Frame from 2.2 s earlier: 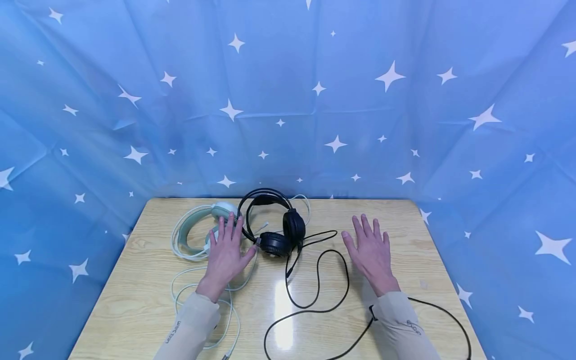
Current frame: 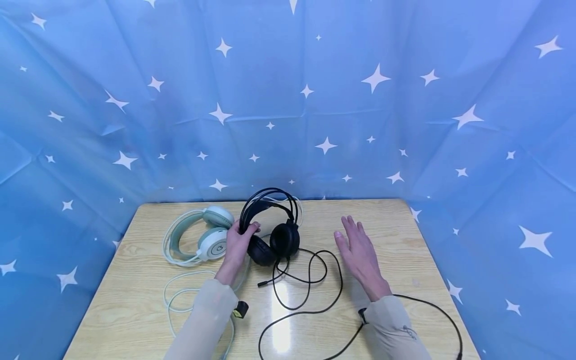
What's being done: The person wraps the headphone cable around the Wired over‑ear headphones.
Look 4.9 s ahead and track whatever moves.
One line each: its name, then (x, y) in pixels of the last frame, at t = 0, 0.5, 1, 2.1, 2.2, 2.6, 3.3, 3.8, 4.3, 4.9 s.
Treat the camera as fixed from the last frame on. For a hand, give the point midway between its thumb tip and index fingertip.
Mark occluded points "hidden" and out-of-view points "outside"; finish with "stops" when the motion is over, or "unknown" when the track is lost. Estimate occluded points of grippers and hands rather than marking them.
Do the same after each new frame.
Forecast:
black over-ear headphones: (269, 228) (271, 228) (272, 228) (282, 241) (283, 241) (285, 244) (287, 246) (285, 246) (284, 247) (269, 237)
left hand: (262, 225) (258, 227) (252, 228) (269, 217) (271, 216) (274, 224) (272, 229) (269, 237) (266, 234) (245, 227)
right hand: (348, 225) (337, 222) (311, 228) (313, 234) (313, 235) (315, 236) (315, 235) (314, 234) (311, 233) (349, 223)

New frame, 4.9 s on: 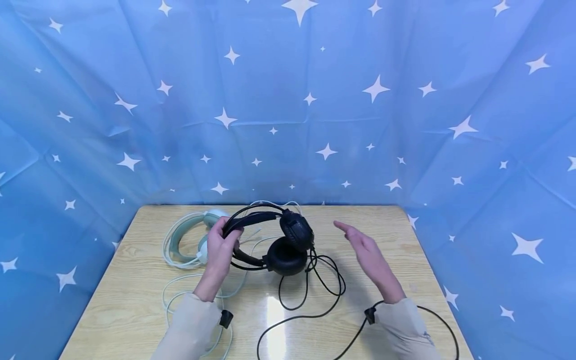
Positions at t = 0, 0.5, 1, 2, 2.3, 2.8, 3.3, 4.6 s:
black over-ear headphones: (271, 239) (261, 227) (254, 219) (249, 224) (259, 230) (270, 249) (273, 255) (291, 254)
black headphone cable: (320, 315) (320, 315) (320, 315) (344, 272) (339, 263) (336, 265) (337, 263) (318, 320)
left hand: (247, 229) (225, 226) (215, 225) (223, 224) (235, 225) (252, 232) (257, 235) (249, 231)
right hand: (349, 227) (352, 248) (337, 258) (345, 246) (328, 241) (317, 241) (317, 242) (319, 233)

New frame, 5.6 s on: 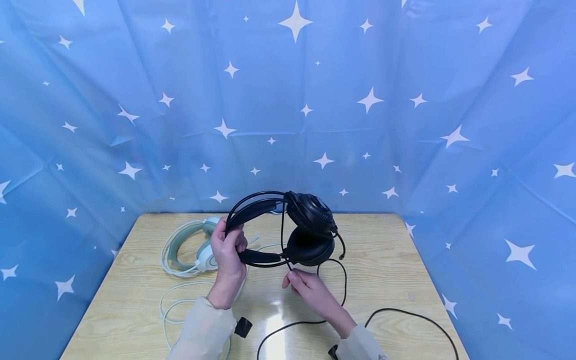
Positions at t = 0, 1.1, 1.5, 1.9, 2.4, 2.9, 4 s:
black over-ear headphones: (285, 230) (278, 239) (273, 241) (271, 244) (270, 249) (269, 254) (276, 268)
black headphone cable: (343, 270) (303, 277) (313, 272) (316, 270) (318, 257) (358, 295) (359, 295)
left hand: (247, 228) (252, 234) (250, 236) (249, 237) (251, 240) (250, 243) (255, 254)
right hand: (295, 281) (300, 284) (311, 278) (313, 273) (316, 259) (318, 253) (321, 245)

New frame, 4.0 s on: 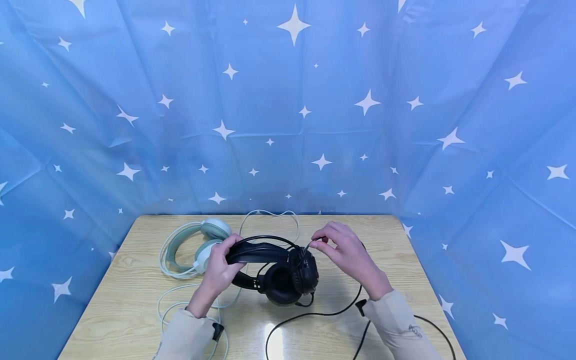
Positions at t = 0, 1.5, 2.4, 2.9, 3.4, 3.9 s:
black over-ear headphones: (275, 269) (286, 283) (295, 271) (293, 256) (296, 247) (291, 240)
black headphone cable: (357, 295) (349, 292) (294, 274) (294, 263) (295, 254) (292, 250)
left hand: (254, 255) (254, 259) (254, 249) (250, 249) (256, 244) (253, 241)
right hand: (319, 246) (311, 247) (321, 254) (313, 261) (301, 273) (300, 277)

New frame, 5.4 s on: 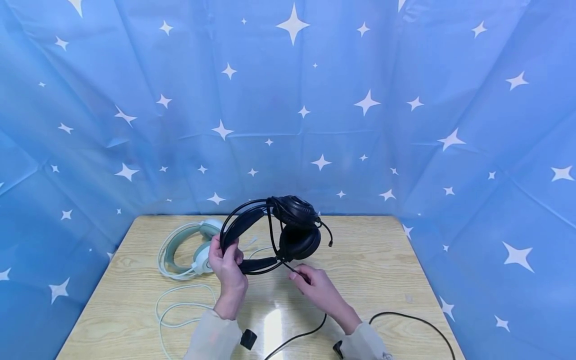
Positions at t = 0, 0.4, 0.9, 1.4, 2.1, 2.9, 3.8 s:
black over-ear headphones: (274, 233) (274, 235) (273, 239) (270, 244) (268, 252) (272, 260) (272, 268)
black headphone cable: (286, 265) (286, 267) (288, 267) (301, 269) (308, 265) (314, 259) (315, 252)
left hand: (241, 242) (245, 242) (247, 245) (248, 248) (249, 252) (258, 256) (256, 258)
right hand: (297, 277) (296, 279) (294, 279) (298, 272) (301, 265) (313, 260) (318, 255)

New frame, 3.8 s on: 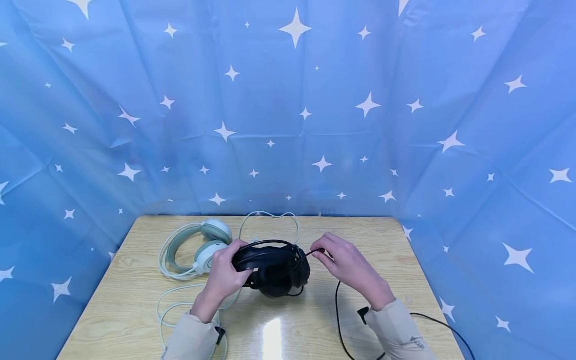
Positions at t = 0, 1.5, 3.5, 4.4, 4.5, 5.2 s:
black over-ear headphones: (274, 268) (279, 289) (286, 247) (279, 239) (279, 239) (274, 238)
black headphone cable: (316, 252) (301, 259) (284, 250) (279, 247) (279, 247) (274, 255)
left hand: (258, 258) (253, 266) (241, 244) stops
right hand: (319, 255) (308, 255) (293, 284) stops

